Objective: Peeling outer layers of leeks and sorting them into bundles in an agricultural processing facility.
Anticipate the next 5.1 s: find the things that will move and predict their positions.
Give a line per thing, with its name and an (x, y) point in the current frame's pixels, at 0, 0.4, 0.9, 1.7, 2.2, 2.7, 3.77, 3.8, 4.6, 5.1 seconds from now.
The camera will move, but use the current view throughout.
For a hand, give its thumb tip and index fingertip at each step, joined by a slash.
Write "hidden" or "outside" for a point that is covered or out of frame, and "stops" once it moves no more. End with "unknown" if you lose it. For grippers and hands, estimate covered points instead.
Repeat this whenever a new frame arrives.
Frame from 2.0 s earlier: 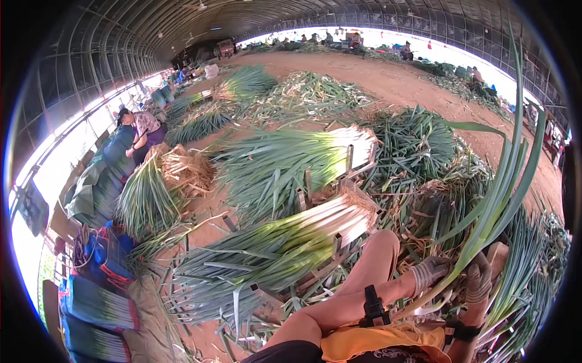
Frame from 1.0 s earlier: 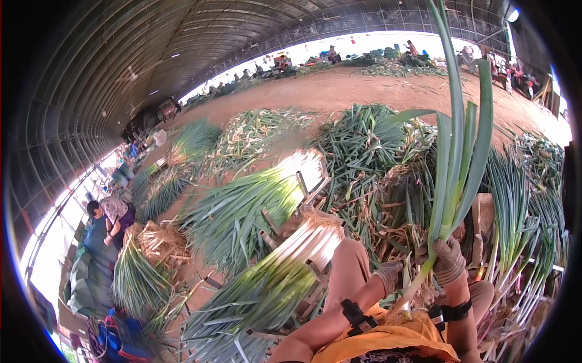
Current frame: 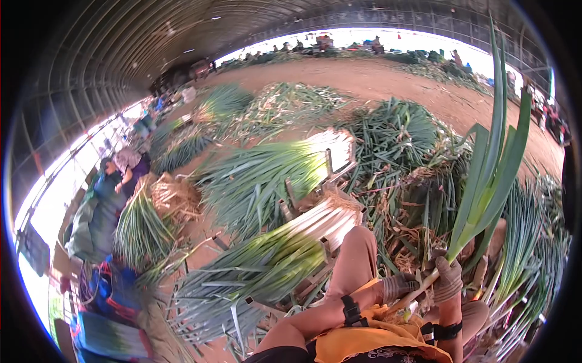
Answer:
leek with long green leaves: (460, 238) (451, 226) (471, 246) (470, 220) (435, 208) (380, 196) (397, 205) (401, 208) (414, 213) (417, 214)
left hand: (418, 289)/(425, 287) (417, 272)/(424, 271) (400, 299)/(396, 295) (453, 242)/(457, 233) (437, 228)/(439, 222) (385, 201)/(380, 206) (398, 204)/(402, 206) (401, 205)/(405, 206) (419, 225)/(421, 219) (415, 220)/(415, 213)
right hand: (439, 259)/(434, 256) (430, 248)/(429, 248) (444, 265)/(449, 256) (462, 233)/(455, 233) (419, 299)/(423, 281) (405, 309)/(403, 307) (400, 304)/(393, 303) (402, 305)/(394, 305) (392, 321)/(394, 317) (410, 329)/(406, 327)

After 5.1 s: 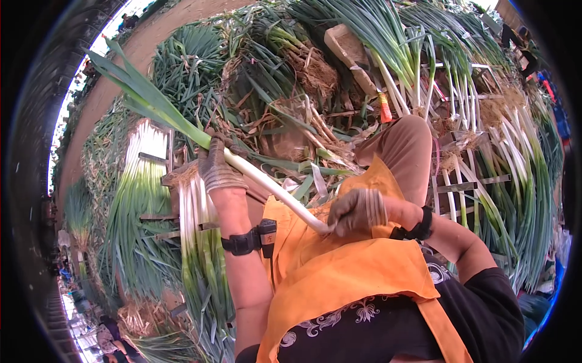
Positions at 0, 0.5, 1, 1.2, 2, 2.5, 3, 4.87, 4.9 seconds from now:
leek with long green leaves: (204, 140) (196, 150) (219, 137) (224, 139) (156, 154) (197, 188) (235, 100) hidden hidden
left hand: (217, 138)/(212, 132) (207, 141)/(201, 142) (231, 138)/(228, 129) (236, 141)/(232, 130) (139, 142)/(149, 135) (190, 177)/(194, 182) (244, 90)/(249, 95) (263, 154)/(266, 153) (266, 156)/(270, 155)
right hand: (335, 232)/(330, 229) (325, 215)/(312, 183) (322, 217)/(326, 209) (326, 219)/(330, 211) (359, 203)/(351, 186) (398, 225)/(391, 228) (327, 186)/(317, 157) (302, 113)/(301, 119) (300, 111)/(295, 119)

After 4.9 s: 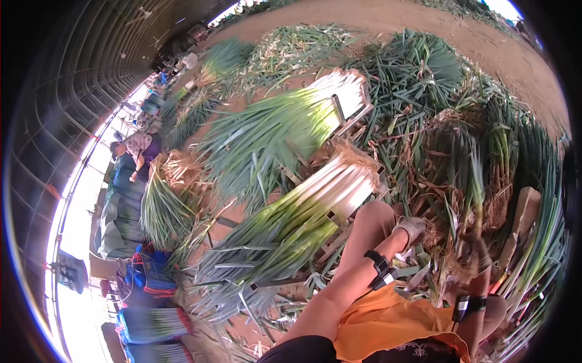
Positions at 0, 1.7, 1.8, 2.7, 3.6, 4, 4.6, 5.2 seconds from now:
leek with long green leaves: (477, 204) (456, 194) (444, 180) (432, 172) (413, 143) (429, 183) (361, 149) (367, 189)
left hand: (424, 227)/(427, 230) (479, 205)/(483, 183) (477, 196)/(479, 171) (435, 150)/(456, 146) (424, 129)/(423, 125) (425, 162)/(441, 157) (369, 136)/(370, 132) (375, 184)/(374, 173)
right hand: (477, 239)/(468, 238) (435, 278)/(435, 267) (440, 266)/(439, 262) (399, 294)/(399, 272) (434, 290)/(448, 257) (404, 314)/(398, 295) (488, 297)/(488, 302) (463, 272)/(477, 251)

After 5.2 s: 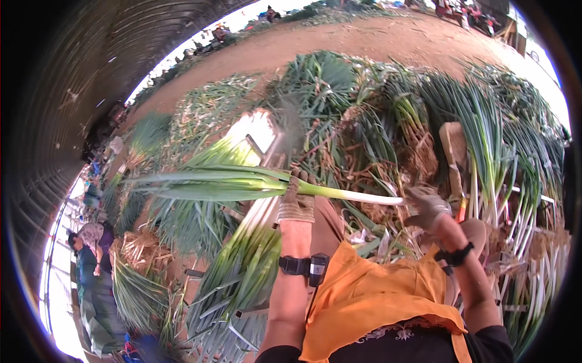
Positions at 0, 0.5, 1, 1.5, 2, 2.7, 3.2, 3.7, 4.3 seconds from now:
leek with long green leaves: (289, 186) (323, 239) (287, 227) (248, 228) (251, 231) hidden hidden hidden hidden
left hand: (292, 179)/(290, 172) (345, 241)/(344, 237) (297, 229)/(295, 217) (251, 234)/(247, 233) (253, 235)/(248, 232) (256, 244)/(253, 241) (257, 237)/(252, 234) (261, 236)/(256, 236) (255, 242)/(252, 237)
right hand: (410, 212)/(411, 189) (408, 217)/(407, 214) (438, 203)/(438, 202) (420, 252)/(416, 253) (413, 248)/(411, 248) (418, 249)/(417, 252) (411, 252)/(415, 252) (414, 256)/(414, 254) (413, 256)/(412, 258)

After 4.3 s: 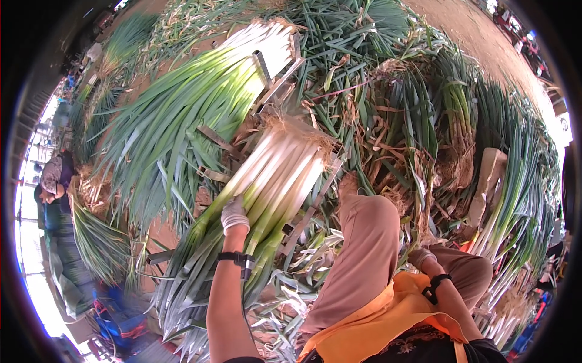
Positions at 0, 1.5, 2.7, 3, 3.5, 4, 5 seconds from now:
thick leek with brown-skinned stem: (425, 209) (425, 209) (425, 209) (425, 209) (425, 209) (433, 188) (436, 213)
left hand: (232, 217)/(229, 209) (225, 231)/(224, 223) (230, 229)/(230, 217) (222, 224)/(210, 211) (232, 231)/(217, 216) (318, 184)/(311, 167) (471, 258)/(471, 225)
right hand: (404, 260)/(402, 259) (401, 263)/(399, 262) (399, 264)/(396, 262) (400, 241)/(400, 240) (406, 225)/(408, 228) (420, 231)/(417, 234) (396, 293)/(396, 277)

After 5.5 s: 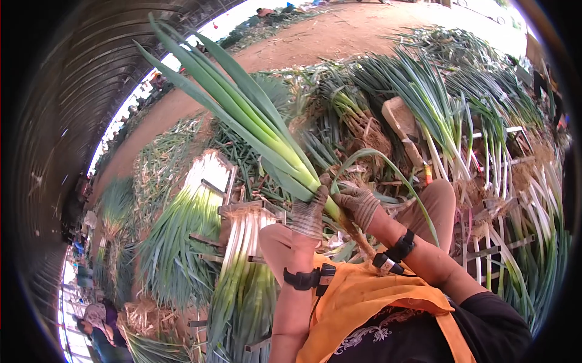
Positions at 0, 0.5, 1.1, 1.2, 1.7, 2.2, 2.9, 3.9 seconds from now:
thick leek with brown-skinned stem: (314, 186) (321, 182) (325, 174) (325, 174) (321, 185) (318, 188) (351, 187) (347, 153)
left hand: (318, 189)/(322, 180) (335, 188)/(330, 182) (334, 176)/(335, 183) (332, 177)/(334, 183) (335, 194)/(331, 195) (330, 188)/(332, 184) (363, 198)/(365, 192) (354, 209)/(351, 211)
right hand: (337, 204)/(334, 205) (350, 221)/(342, 207) (359, 220)/(355, 213) (355, 214)/(351, 205) (352, 223)/(347, 211) (365, 237)/(363, 230) (411, 240)/(407, 235) (331, 178)/(327, 178)

